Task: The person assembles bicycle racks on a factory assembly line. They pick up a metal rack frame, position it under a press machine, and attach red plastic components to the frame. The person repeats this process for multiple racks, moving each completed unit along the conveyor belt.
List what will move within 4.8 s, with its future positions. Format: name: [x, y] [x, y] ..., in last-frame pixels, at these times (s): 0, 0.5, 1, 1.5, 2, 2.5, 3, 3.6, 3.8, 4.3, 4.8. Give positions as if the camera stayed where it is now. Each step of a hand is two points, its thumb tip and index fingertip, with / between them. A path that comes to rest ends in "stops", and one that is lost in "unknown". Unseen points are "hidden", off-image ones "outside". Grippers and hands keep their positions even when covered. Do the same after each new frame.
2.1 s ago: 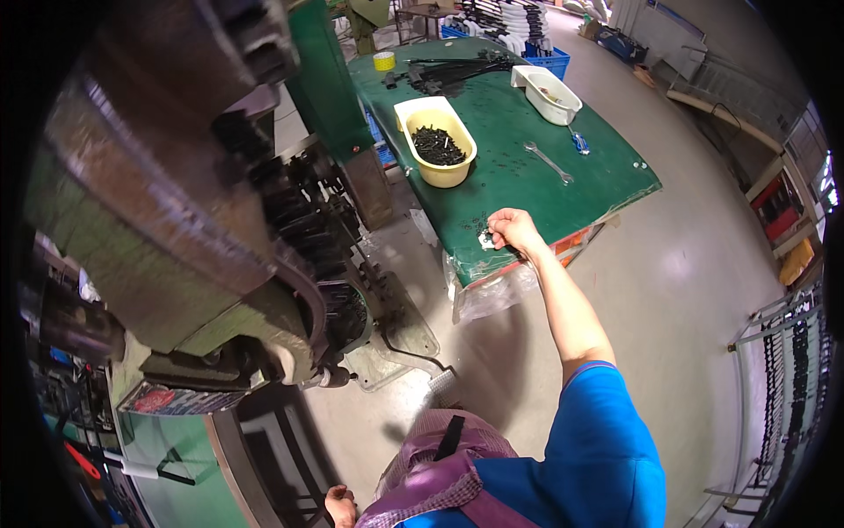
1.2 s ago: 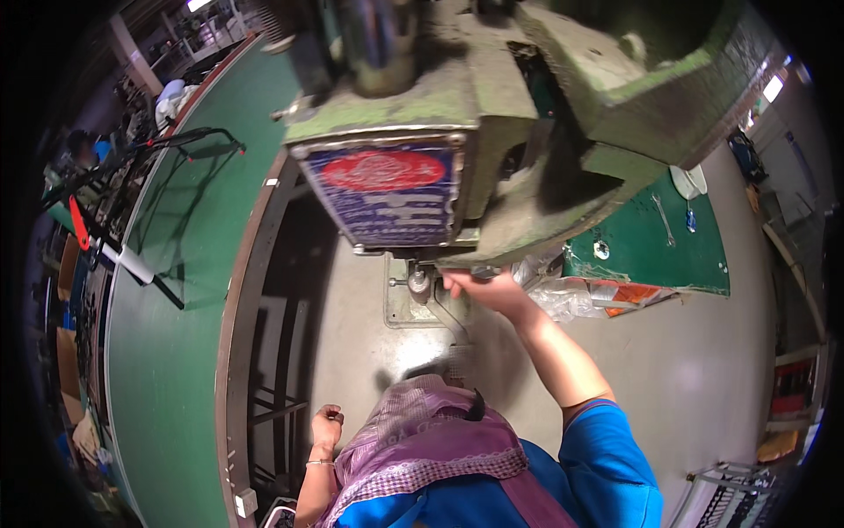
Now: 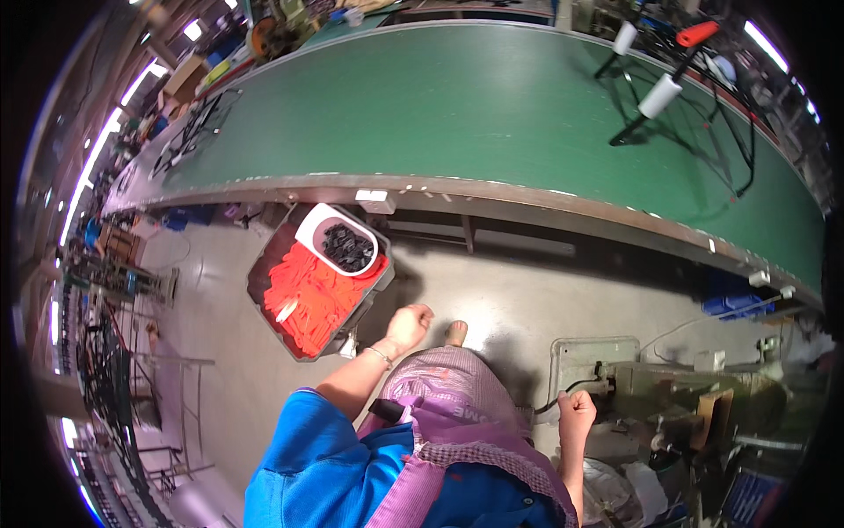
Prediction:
small black plastic end plug: hidden hidden hidden [348, 263] [339, 314] [366, 379] [371, 309] [379, 336] [379, 337] [358, 331] [360, 317]
left hand: [426, 318]/[430, 317] [344, 263]/[344, 262] [353, 254]/[355, 255] [351, 268]/[348, 264] [344, 315]/[339, 317] [369, 381]/[366, 384] [378, 310]/[371, 312] [373, 337]/[368, 340] [375, 338]/[369, 342] [362, 331]/[356, 334] [368, 316]/[362, 320]
right hand: [561, 394]/[573, 410] [535, 345]/[548, 350] [523, 335]/[535, 341] [525, 283]/[536, 284] [531, 168]/[543, 162] [536, 172]/[545, 166] [544, 189]/[553, 181] stops

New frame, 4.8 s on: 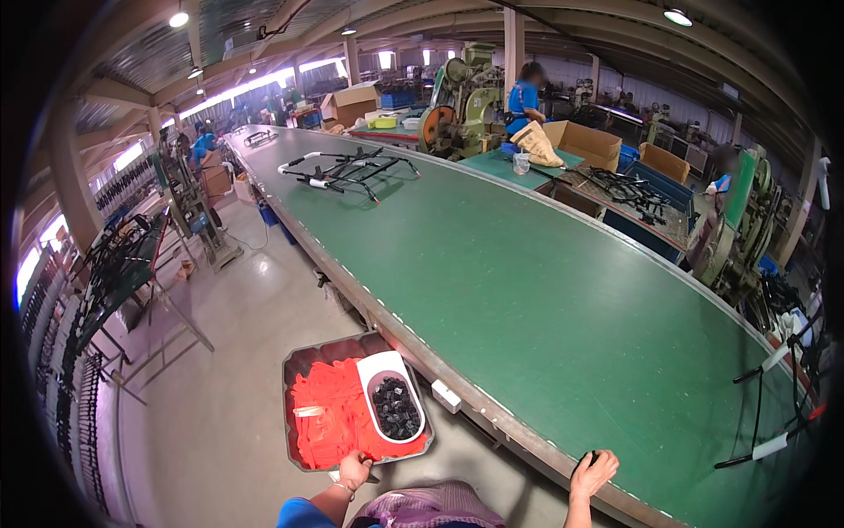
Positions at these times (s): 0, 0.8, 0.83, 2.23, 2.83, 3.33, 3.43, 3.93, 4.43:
left hand: [371, 462]/[364, 460] [372, 462]/[365, 459] [372, 462]/[365, 459] [380, 459]/[374, 457] [380, 459]/[374, 457] [380, 458]/[373, 458] [379, 458]/[372, 457] [379, 459]/[371, 458] [368, 443]/[361, 444]

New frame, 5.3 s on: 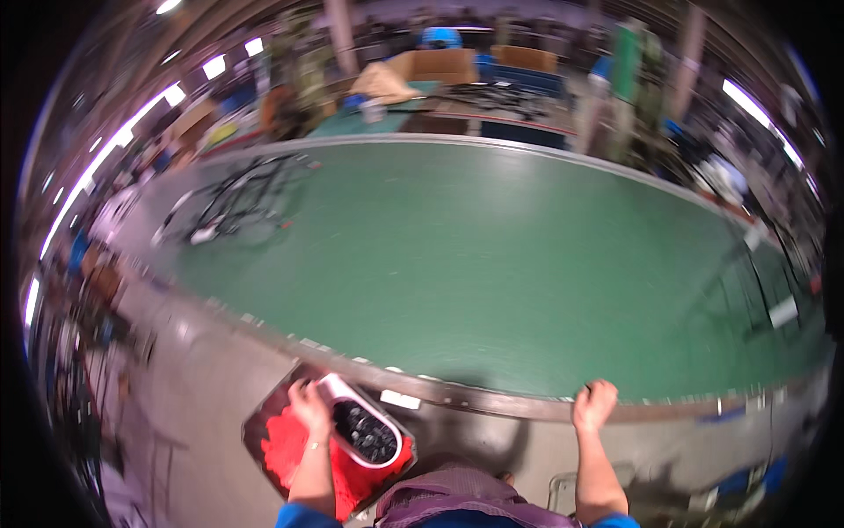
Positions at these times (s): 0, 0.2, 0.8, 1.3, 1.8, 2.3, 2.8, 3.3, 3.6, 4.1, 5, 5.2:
black tubular rack frame with white foam sleeves: [240, 201] [240, 201] [240, 201] [240, 201] [240, 201] [240, 201] [240, 201] [240, 201] [240, 201] [240, 201] [233, 218] [233, 217]
small black plastic end plug: hidden [319, 369] [343, 342] [340, 342] [333, 340] [327, 338] [324, 338] [322, 335] [319, 336] hidden hidden hidden
left hand: [311, 384]/[306, 381] [324, 370]/[316, 368] [347, 346]/[339, 341] [343, 346]/[336, 342] [336, 344]/[329, 339] [331, 343]/[323, 338] [326, 342]/[319, 336] [324, 339]/[319, 335] [323, 340]/[318, 337] [324, 341]/[321, 333] [319, 358]/[310, 347] [319, 354]/[310, 344]
right hand: [588, 392]/[592, 388] [593, 391]/[596, 386] [590, 390]/[595, 386] [589, 392]/[593, 389] [586, 394]/[589, 391] [585, 395]/[588, 392] [579, 391]/[582, 391] [581, 387]/[583, 396] [578, 390]/[580, 398] [571, 388]/[575, 396] [308, 235]/[316, 215] [299, 240]/[309, 237]

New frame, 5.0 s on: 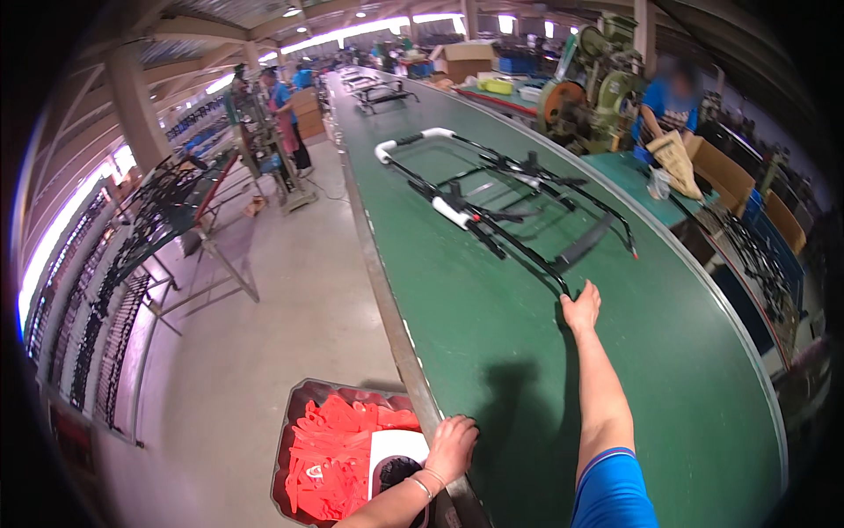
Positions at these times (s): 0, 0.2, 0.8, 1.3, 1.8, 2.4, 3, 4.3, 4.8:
black tubular rack frame with white foam sleeves: [498, 201] [499, 200] [555, 303] outside [598, 506] outside outside hidden hidden
small black plastic end plug: hidden hidden [475, 425] [418, 470] [435, 471] [472, 471] [504, 480] hidden hidden
left hand: [472, 443]/[475, 430] [476, 442]/[479, 429] [473, 434]/[474, 425] [423, 474]/[420, 466] [414, 493]/[414, 487] [457, 468]/[475, 457] [496, 495]/[510, 470] unknown
right hand: [564, 297]/[586, 284] [551, 294]/[561, 296] [624, 453]/[624, 461] outside outside/[572, 527] outside outside unknown

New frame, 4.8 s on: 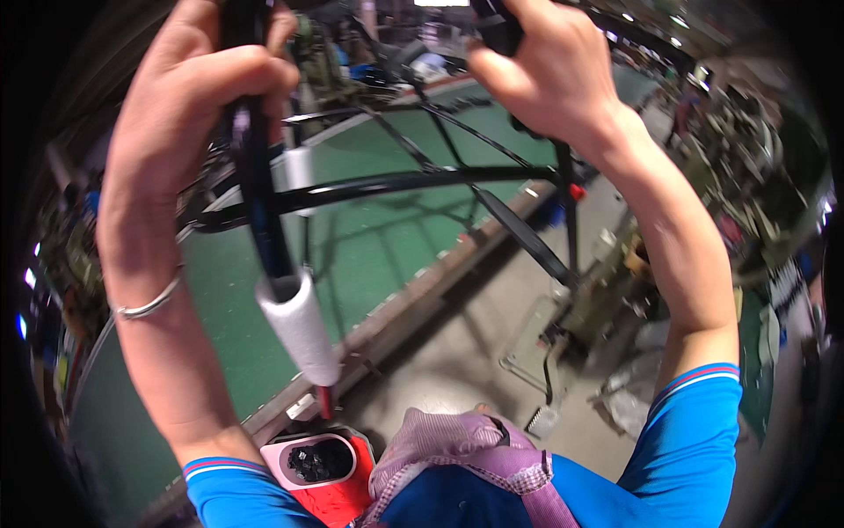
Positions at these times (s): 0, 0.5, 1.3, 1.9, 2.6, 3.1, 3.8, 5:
black tubular rack frame with white foam sleeves: [422, 172] [687, 339] [609, 357] [600, 381] [604, 386] [600, 388] [617, 351] [634, 326]
left hand: [289, 37]/outside [784, 228]/[742, 84] [597, 364]/[588, 347] [589, 394]/[587, 369] [596, 389]/[594, 367] [598, 385]/[599, 366] [606, 335]/[607, 328] [630, 289]/[630, 294]
right hand: [485, 45]/[491, 4] [752, 189]/[748, 171] [628, 385]/[637, 372] [620, 414]/[630, 404] [619, 426]/[626, 413] [613, 425]/[623, 410] [631, 386]/[637, 378] [653, 341]/[655, 334]

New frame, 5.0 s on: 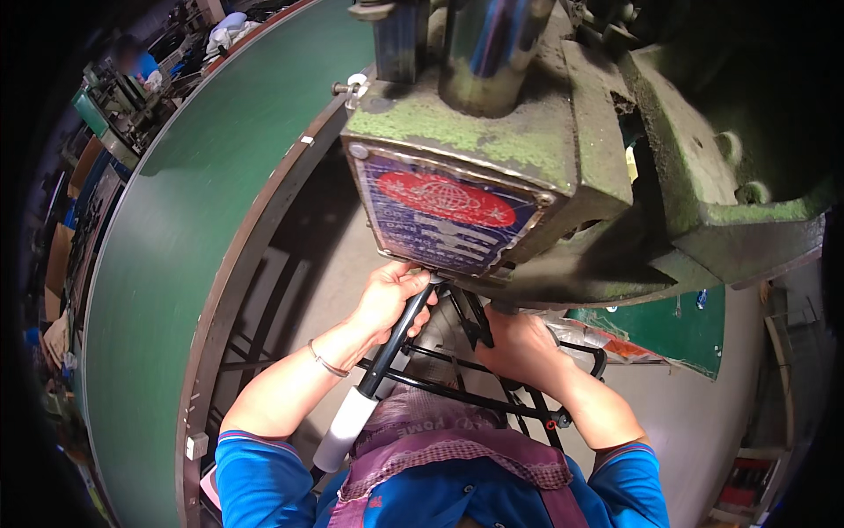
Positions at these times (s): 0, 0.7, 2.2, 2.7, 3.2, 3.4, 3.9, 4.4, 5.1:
black tubular rack frame with white foam sleeves: [442, 330] [443, 344] [467, 313] [456, 313] [446, 327] [436, 320] [427, 338] [429, 342] [438, 337]
flat red plastic link: hidden hidden hidden outside [222, 448] [239, 425] [321, 341] [411, 288] [406, 287]
left hand: [425, 274]/[428, 282] [418, 273]/[428, 276] [316, 511]/[312, 512] [261, 520]/[268, 523] [208, 435]/[207, 433] [228, 407]/[228, 400] [314, 331]/[335, 331] [413, 281]/[407, 292] [405, 290]/[396, 301]
right hand: [483, 345]/[493, 326] [479, 341]/[485, 320] [544, 278]/[538, 258] [533, 279]/[529, 263] [500, 330]/[506, 295] [490, 344]/[497, 301] [479, 352]/[491, 330] [470, 366]/[486, 336] [483, 359]/[495, 338]

